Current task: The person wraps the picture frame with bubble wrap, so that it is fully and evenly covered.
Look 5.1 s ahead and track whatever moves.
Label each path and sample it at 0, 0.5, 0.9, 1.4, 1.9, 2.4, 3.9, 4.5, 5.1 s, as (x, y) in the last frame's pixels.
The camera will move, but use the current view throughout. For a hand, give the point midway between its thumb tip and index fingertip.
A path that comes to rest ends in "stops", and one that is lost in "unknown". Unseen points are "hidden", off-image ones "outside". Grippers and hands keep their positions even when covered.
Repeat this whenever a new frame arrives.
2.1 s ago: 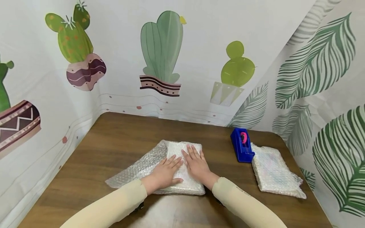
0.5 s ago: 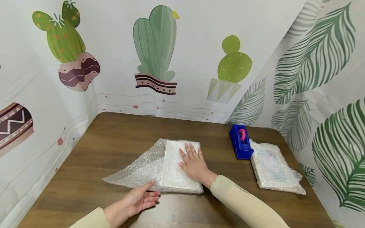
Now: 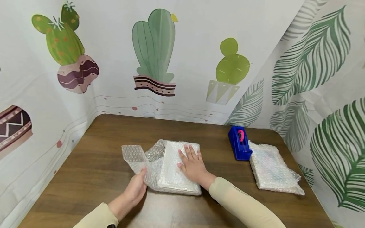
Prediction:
left hand: (147, 165) (164, 161) (178, 170) (182, 181) (191, 183) unknown

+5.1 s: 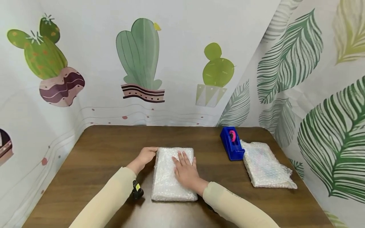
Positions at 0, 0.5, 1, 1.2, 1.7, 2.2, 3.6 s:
left hand: (157, 151) (168, 171) (174, 181) (175, 182) (178, 187) (179, 189) (181, 190)
right hand: (174, 163) (175, 163) (173, 163) (172, 164) (174, 164) (178, 172) (239, 148)

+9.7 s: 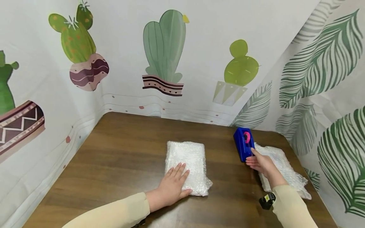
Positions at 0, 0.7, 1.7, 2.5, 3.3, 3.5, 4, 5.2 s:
strip of clear tape: (252, 168) (252, 166) (252, 166) (250, 166) (202, 163) (188, 166) (173, 176) (173, 176)
right hand: (249, 155) (250, 154) (250, 159) (248, 159) (203, 156) (188, 161) (174, 176) (177, 175)

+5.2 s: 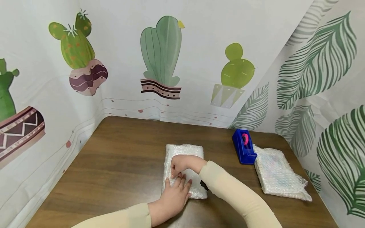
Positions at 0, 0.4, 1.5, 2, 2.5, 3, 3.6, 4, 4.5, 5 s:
strip of clear tape: (172, 179) (178, 175) (184, 171) (186, 170) (187, 170) hidden hidden hidden hidden hidden
left hand: (192, 188) (192, 189) (192, 188) (192, 189) (192, 189) (192, 189) (192, 188) (193, 188) (166, 174) (167, 178)
right hand: (176, 178) (186, 171) (197, 165) (200, 163) (203, 162) (204, 161) (202, 163) (201, 172) (202, 174) (201, 177)

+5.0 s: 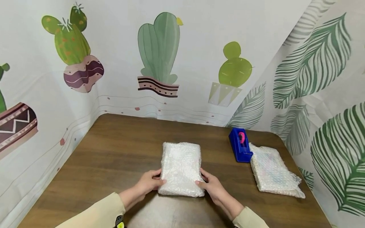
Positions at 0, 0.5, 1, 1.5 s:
picture frame in bubble wrap: (181, 169) (182, 169) (193, 165) (215, 157)
left hand: (164, 176) (164, 176) (176, 171) (194, 165)
right hand: (198, 175) (198, 176) (210, 172) (233, 164)

